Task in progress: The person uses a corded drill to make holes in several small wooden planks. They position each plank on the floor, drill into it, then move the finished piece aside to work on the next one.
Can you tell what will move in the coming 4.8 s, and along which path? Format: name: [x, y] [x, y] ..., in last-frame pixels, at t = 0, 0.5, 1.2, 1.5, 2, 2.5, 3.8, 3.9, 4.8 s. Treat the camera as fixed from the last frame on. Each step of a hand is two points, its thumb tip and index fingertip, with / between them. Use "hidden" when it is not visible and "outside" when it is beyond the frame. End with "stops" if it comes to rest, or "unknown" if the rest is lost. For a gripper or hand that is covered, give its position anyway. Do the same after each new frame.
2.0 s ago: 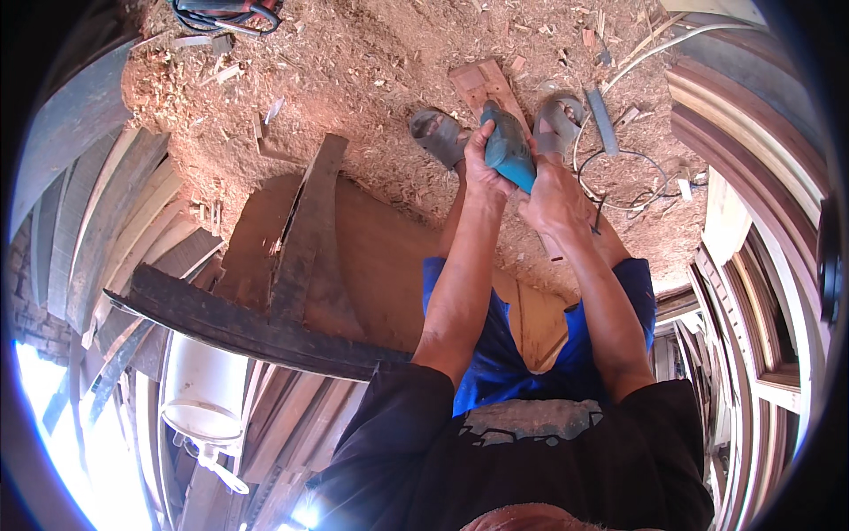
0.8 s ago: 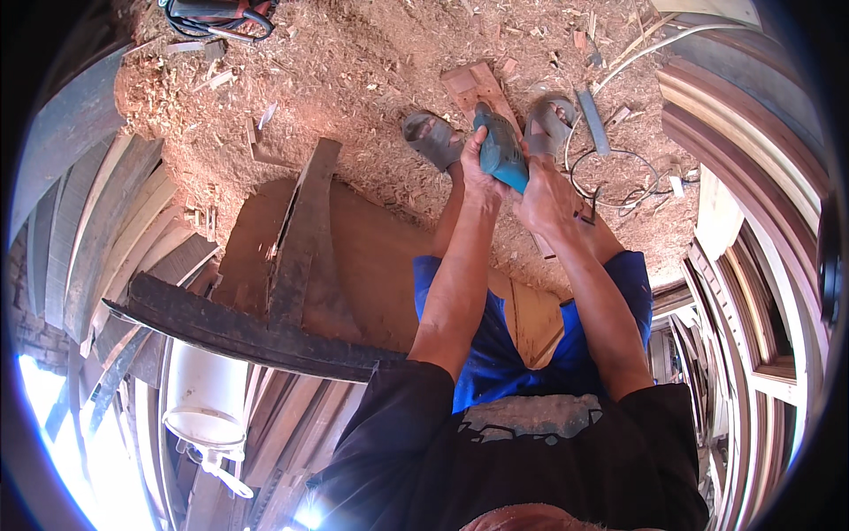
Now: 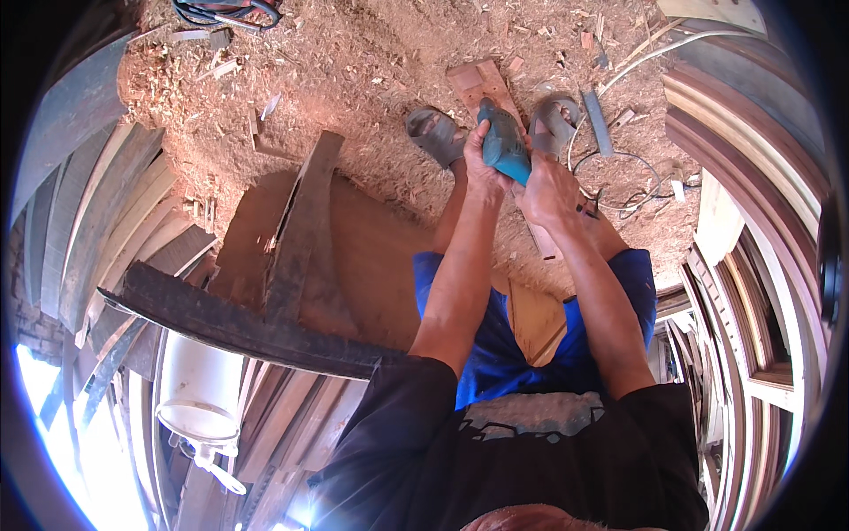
teal corded drill: [504, 143] [503, 139] [500, 147] [502, 144] [501, 139] [500, 138] [430, 300] [426, 308] [371, 450]
left hand: [481, 122]/[509, 120] [481, 121]/[505, 115] [475, 129]/[499, 117] [477, 127]/[502, 117] [477, 122]/[504, 115] [476, 119]/[499, 110] [401, 305]/[443, 263] [395, 315]/[437, 273] [325, 483]/[379, 441]
right hand: [521, 188]/[534, 153] [517, 179]/[536, 150] [528, 194]/[532, 149] [528, 191]/[533, 149] [519, 180]/[532, 135] [506, 178]/[530, 131] [471, 338]/[477, 308] [468, 346]/[475, 315] [432, 452]/[433, 436]

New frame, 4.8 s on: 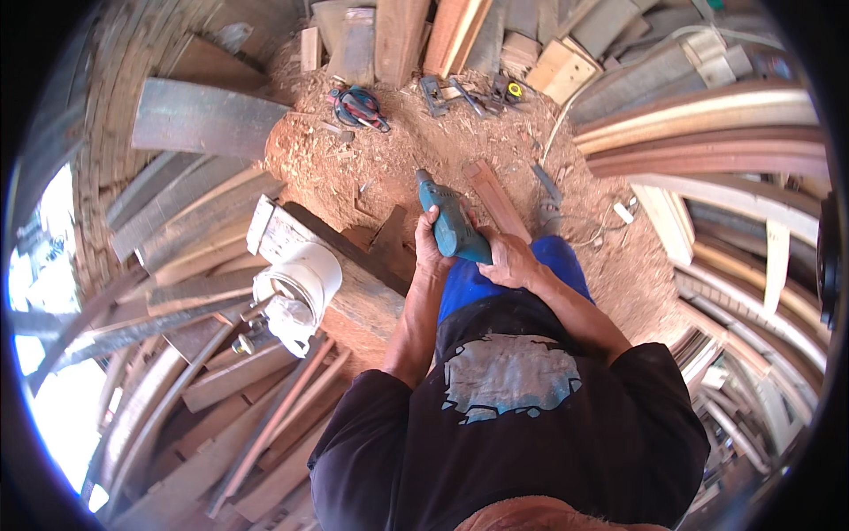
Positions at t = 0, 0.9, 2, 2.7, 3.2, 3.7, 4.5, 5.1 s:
teal corded drill: [451, 223] [605, 202] [579, 195] [582, 191] [573, 194] [580, 204] [659, 246] [596, 201]
reddish wooden plank: [501, 210] [501, 210] [505, 225] [510, 223] [509, 231] [457, 226] [506, 237] [490, 203]
left hand: [433, 208]/[457, 198] [632, 490]/[727, 425] [513, 224]/[489, 224] [517, 224]/[497, 222] [517, 233]/[501, 225] [503, 243]/[491, 233] [517, 259]/[526, 254] [497, 202]/[462, 204]
right hand: [482, 259]/[480, 234] [613, 231]/[616, 225] [574, 218]/[574, 210] [581, 213]/[581, 208] [575, 216]/[572, 210] [580, 229]/[580, 229] [649, 271]/[648, 262] [597, 228]/[595, 221]

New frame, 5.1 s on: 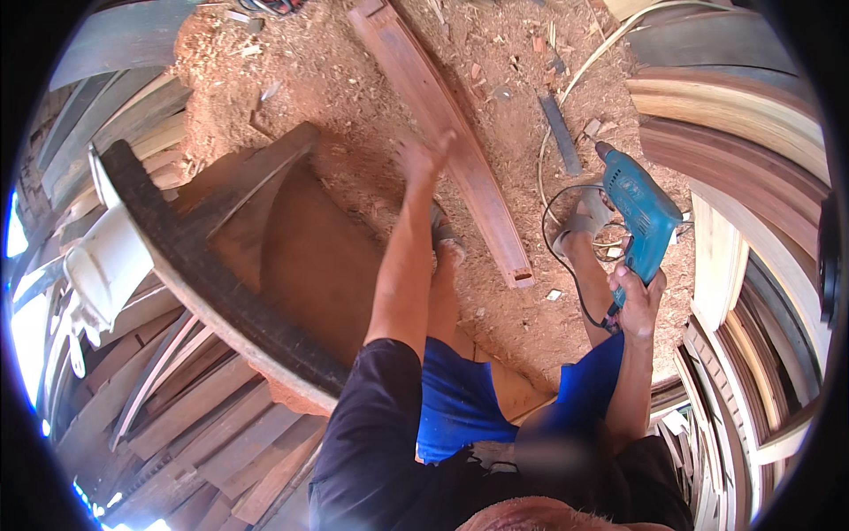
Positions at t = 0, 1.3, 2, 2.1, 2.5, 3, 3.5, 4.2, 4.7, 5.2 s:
teal corded drill: [642, 210] [596, 213] [598, 406] [569, 361] [395, 218] [419, 145] [433, 123] [482, 52] [438, 105] [419, 115]
reddish wooden plank: [451, 139] [475, 172] [475, 172] [475, 172] [475, 172] [475, 172] [475, 172] [460, 152] [421, 103] [421, 103]
left hand: [458, 141]/[400, 133] [499, 220]/[483, 209] [616, 384]/[598, 325] [592, 333]/[568, 283] [371, 165]/[404, 161] [398, 124]/[434, 125] [405, 121]/[399, 130] [442, 80]/[405, 74] [398, 93]/[407, 114] [399, 91]/[435, 100]
right hand: [622, 268]/[624, 247] [582, 270]/[593, 242] [595, 480]/[639, 443] [583, 448]/[623, 401] [431, 289]/[451, 245] [439, 194]/[451, 157] [441, 165]/[454, 146] [479, 95]/[494, 81] [453, 149]/[470, 115] [432, 161]/[448, 129]

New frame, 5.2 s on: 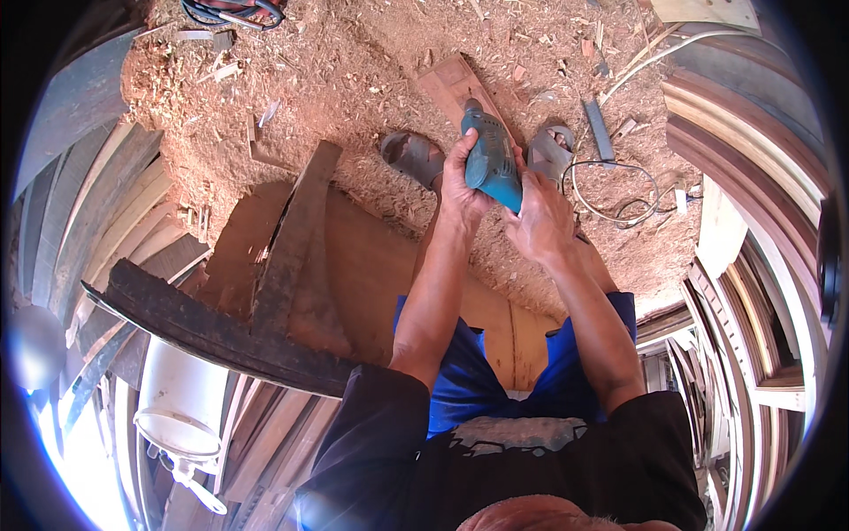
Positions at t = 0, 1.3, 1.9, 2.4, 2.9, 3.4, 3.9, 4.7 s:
teal corded drill: [491, 157] [491, 147] [489, 138] [488, 152] [489, 149] [490, 147] stops
left hand: [467, 132]/[500, 132] [471, 119]/[495, 120] [466, 111]/[491, 111] [462, 128]/[493, 122] [463, 124]/[496, 119] [460, 122]/[492, 117] stops
right hand: [513, 209]/[524, 174] [510, 198]/[526, 162] [510, 190]/[526, 156] [515, 203]/[528, 173] [514, 201]/[527, 167] [515, 197]/[527, 170] [517, 199]/[529, 146] [511, 194]/[526, 155]

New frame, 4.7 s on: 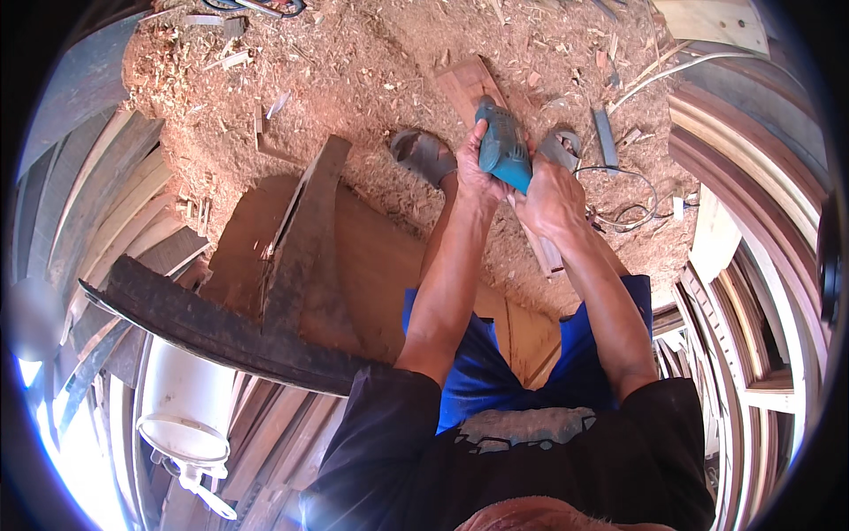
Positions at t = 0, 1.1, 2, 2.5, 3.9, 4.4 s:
teal corded drill: [504, 146] [503, 140] [515, 134] [511, 131] [505, 132] [503, 123]
left hand: [480, 121]/[507, 116] [474, 116]/[505, 112] [489, 104]/[510, 105] [487, 102]/[508, 104] [479, 106]/[508, 107] [476, 96]/[497, 93]
right hand: [526, 197]/[541, 160] [530, 194]/[540, 164] [538, 180]/[545, 156] [529, 177]/[544, 160] [527, 179]/[538, 156] [525, 167]/[533, 146]

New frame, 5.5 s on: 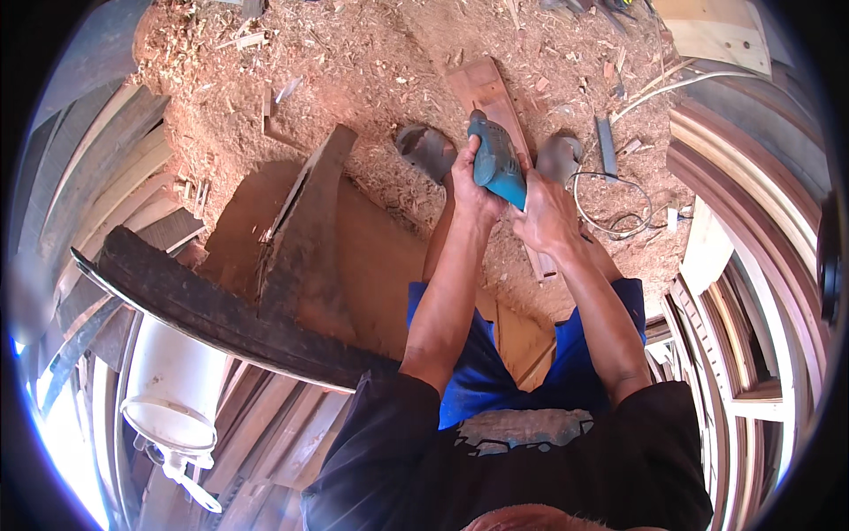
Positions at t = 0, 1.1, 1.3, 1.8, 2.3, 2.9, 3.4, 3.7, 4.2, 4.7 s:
teal corded drill: [496, 159] [497, 149] [498, 147] [501, 139] [501, 141] [495, 134] stops
left hand: [469, 138]/[497, 130] [467, 125]/[498, 122] [470, 119]/[497, 118] [475, 111]/[496, 111] [474, 113]/[496, 114] [469, 112]/[491, 108] [467, 110]/[490, 105] [463, 116]/[485, 106] [463, 113]/[483, 104] [464, 105]/[485, 103]
right hand: [520, 212]/[531, 183] [518, 198]/[530, 172] [519, 192]/[530, 168] [521, 185]/[530, 164] [523, 185]/[532, 161] [520, 181]/[529, 158] [514, 172]/[527, 158] [517, 177]/[529, 157] [512, 178]/[526, 158] [509, 172]/[524, 156]

